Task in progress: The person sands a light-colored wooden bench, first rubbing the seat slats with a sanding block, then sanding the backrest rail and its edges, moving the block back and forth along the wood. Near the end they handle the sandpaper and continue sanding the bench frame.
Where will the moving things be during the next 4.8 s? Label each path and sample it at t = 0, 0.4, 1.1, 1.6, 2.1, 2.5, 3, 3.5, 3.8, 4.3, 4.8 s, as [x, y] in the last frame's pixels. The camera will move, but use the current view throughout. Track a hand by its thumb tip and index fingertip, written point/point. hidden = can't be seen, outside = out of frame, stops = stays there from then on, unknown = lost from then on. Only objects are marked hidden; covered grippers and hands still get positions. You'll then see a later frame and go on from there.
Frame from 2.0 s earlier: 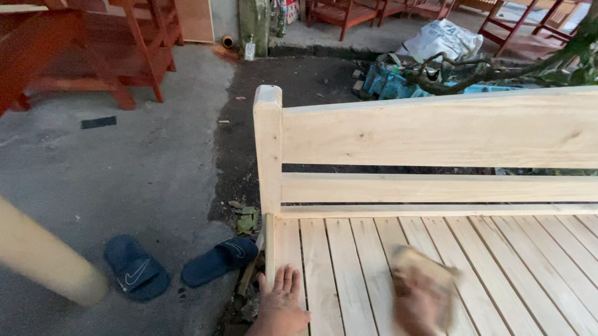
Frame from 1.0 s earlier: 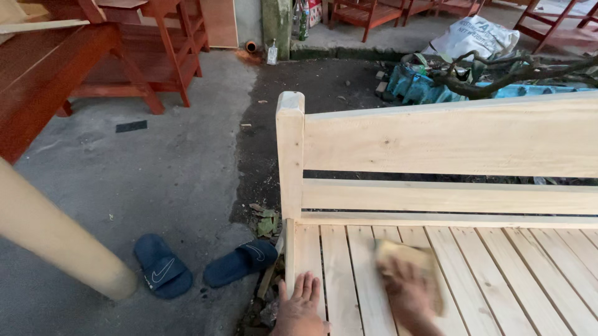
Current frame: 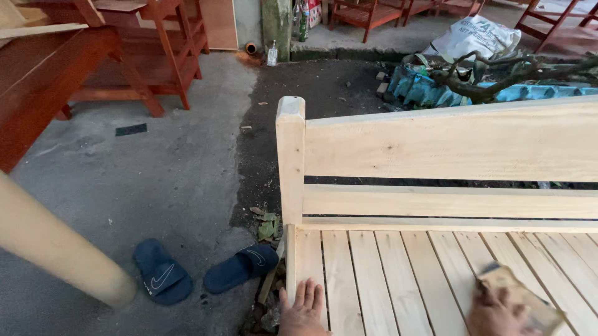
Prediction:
folded tan and black sandpaper: [517, 299] [367, 271] [429, 285] [443, 87] [414, 121] [411, 135] [405, 127] [409, 148] [500, 148] [436, 161] [386, 169]
left hand: [335, 331]/[318, 285] [330, 318]/[319, 286] [382, 169]/[377, 118] [364, 158]/[373, 116] [360, 149]/[352, 130] [355, 171]/[353, 155] [350, 162]/[345, 148] [334, 160]/[337, 136] [316, 155]/[319, 138] [314, 153]/[322, 135] [317, 151]/[326, 132]
right hand: [465, 300]/[477, 279] [352, 287]/[347, 264] [405, 282]/[407, 268] [414, 144]/[414, 118] [385, 114]/[394, 128] [387, 143]/[392, 142] [405, 176]/[392, 143] [373, 174]/[371, 163] [451, 159]/[459, 148] [386, 172]/[389, 162] [352, 174]/[353, 159]

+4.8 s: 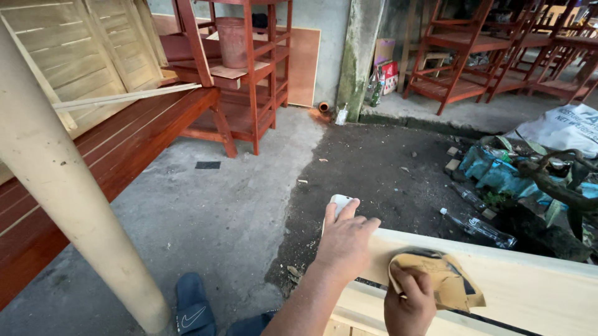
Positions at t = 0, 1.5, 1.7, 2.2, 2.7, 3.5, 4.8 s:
folded tan and black sandpaper: [437, 279] [402, 249] [441, 262] [420, 257] [502, 279] [464, 264] [470, 296]
left hand: [363, 240]/[375, 222] [348, 238]/[369, 211] [347, 233]/[371, 209] [351, 233]/[371, 209] [349, 232]/[372, 208] [343, 230]/[360, 209] [399, 255]/[396, 230]
right hand: [397, 272]/[400, 257] [368, 264]/[363, 248] [388, 262]/[387, 250] [381, 261]/[380, 249] [448, 266]/[452, 263] [422, 270]/[423, 252] [428, 310]/[423, 285]

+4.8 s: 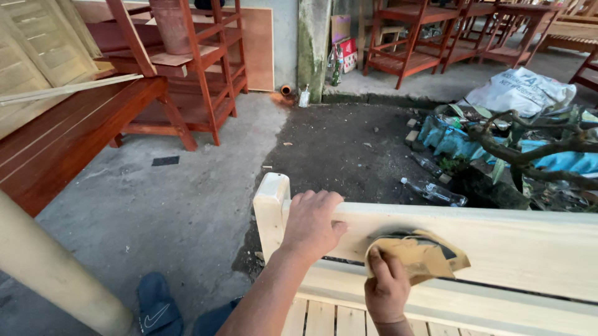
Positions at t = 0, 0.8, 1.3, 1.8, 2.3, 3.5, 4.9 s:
folded tan and black sandpaper: [418, 256] [431, 241] [433, 244] [412, 255] [411, 251] [419, 254] [389, 252]
right hand: [383, 274]/[376, 252] [384, 258]/[383, 242] [388, 264]/[383, 243] [380, 267]/[371, 250] [381, 267]/[367, 248] [391, 268]/[376, 248] [355, 277]/[347, 254]

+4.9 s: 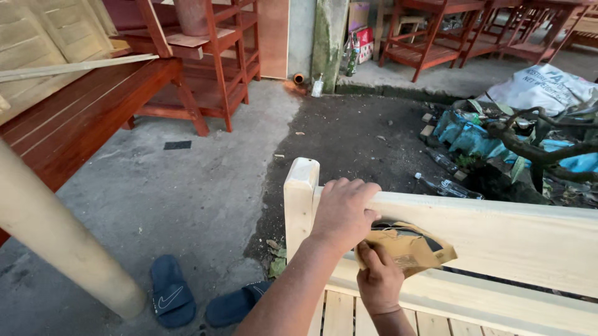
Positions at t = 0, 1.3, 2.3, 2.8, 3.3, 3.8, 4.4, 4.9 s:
folded tan and black sandpaper: [408, 246] [547, 244] [544, 299] [564, 300] [569, 293] outside [578, 290] [554, 292]
left hand: [377, 213]/[377, 193] [364, 212]/[373, 193] [471, 229]/[478, 199] [468, 227]/[477, 196] [469, 226]/[478, 194] [469, 227]/[478, 195] [467, 227]/[478, 195] [464, 226]/[475, 194]
right hand: [372, 269]/[364, 246] [494, 237]/[503, 233] [515, 281]/[520, 285] [530, 288]/[539, 291] [537, 283]/[540, 288] [560, 279]/outside [589, 279]/outside [550, 285]/[571, 281]

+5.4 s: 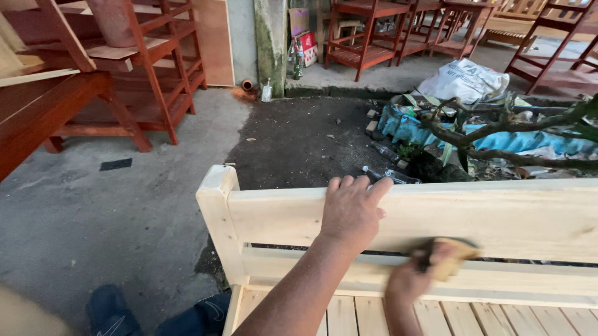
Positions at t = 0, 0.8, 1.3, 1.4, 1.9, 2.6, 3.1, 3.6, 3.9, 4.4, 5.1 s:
folded tan and black sandpaper: [445, 256] [431, 260] [554, 281] [533, 253] [537, 241] [532, 216] [562, 219] [575, 225] [449, 238] [444, 256] [527, 254]
left hand: [383, 212]/[389, 180] [387, 212]/[391, 181] [388, 213]/[393, 181] [388, 213]/[394, 181] [388, 215]/[394, 184] [387, 213]/[393, 183] [365, 206]/[389, 186] [359, 214]/[369, 187] [360, 218]/[367, 187] [362, 215]/[368, 188] [365, 214]/[371, 185]
right hand: [418, 257]/[448, 246] [408, 260]/[430, 242] [550, 263]/[551, 257] [547, 253]/[552, 248] [535, 233]/[558, 224] [509, 207]/[545, 203] [540, 207]/[591, 203] [563, 218]/[562, 216] [420, 237]/[449, 230] [423, 252]/[442, 252] [504, 247]/[494, 246]

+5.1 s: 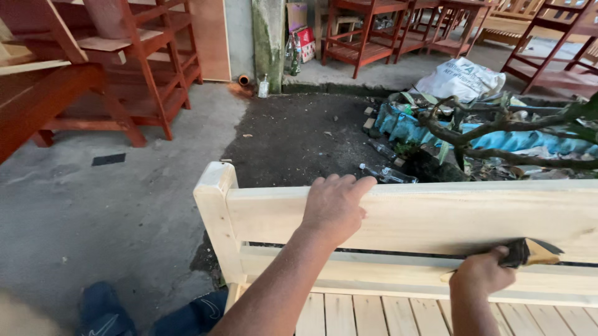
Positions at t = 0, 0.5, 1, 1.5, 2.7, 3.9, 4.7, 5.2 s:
folded tan and black sandpaper: [523, 253] [528, 253] [520, 252] [504, 250] [441, 258] [456, 257] [470, 255] [481, 252]
right hand: [500, 246]/[490, 245] [507, 241]/[496, 238] [495, 246]/[488, 245] [481, 243]/[494, 237] [418, 259]/[439, 248] [439, 256]/[448, 254] [447, 254]/[463, 243] [458, 245]/[478, 239]

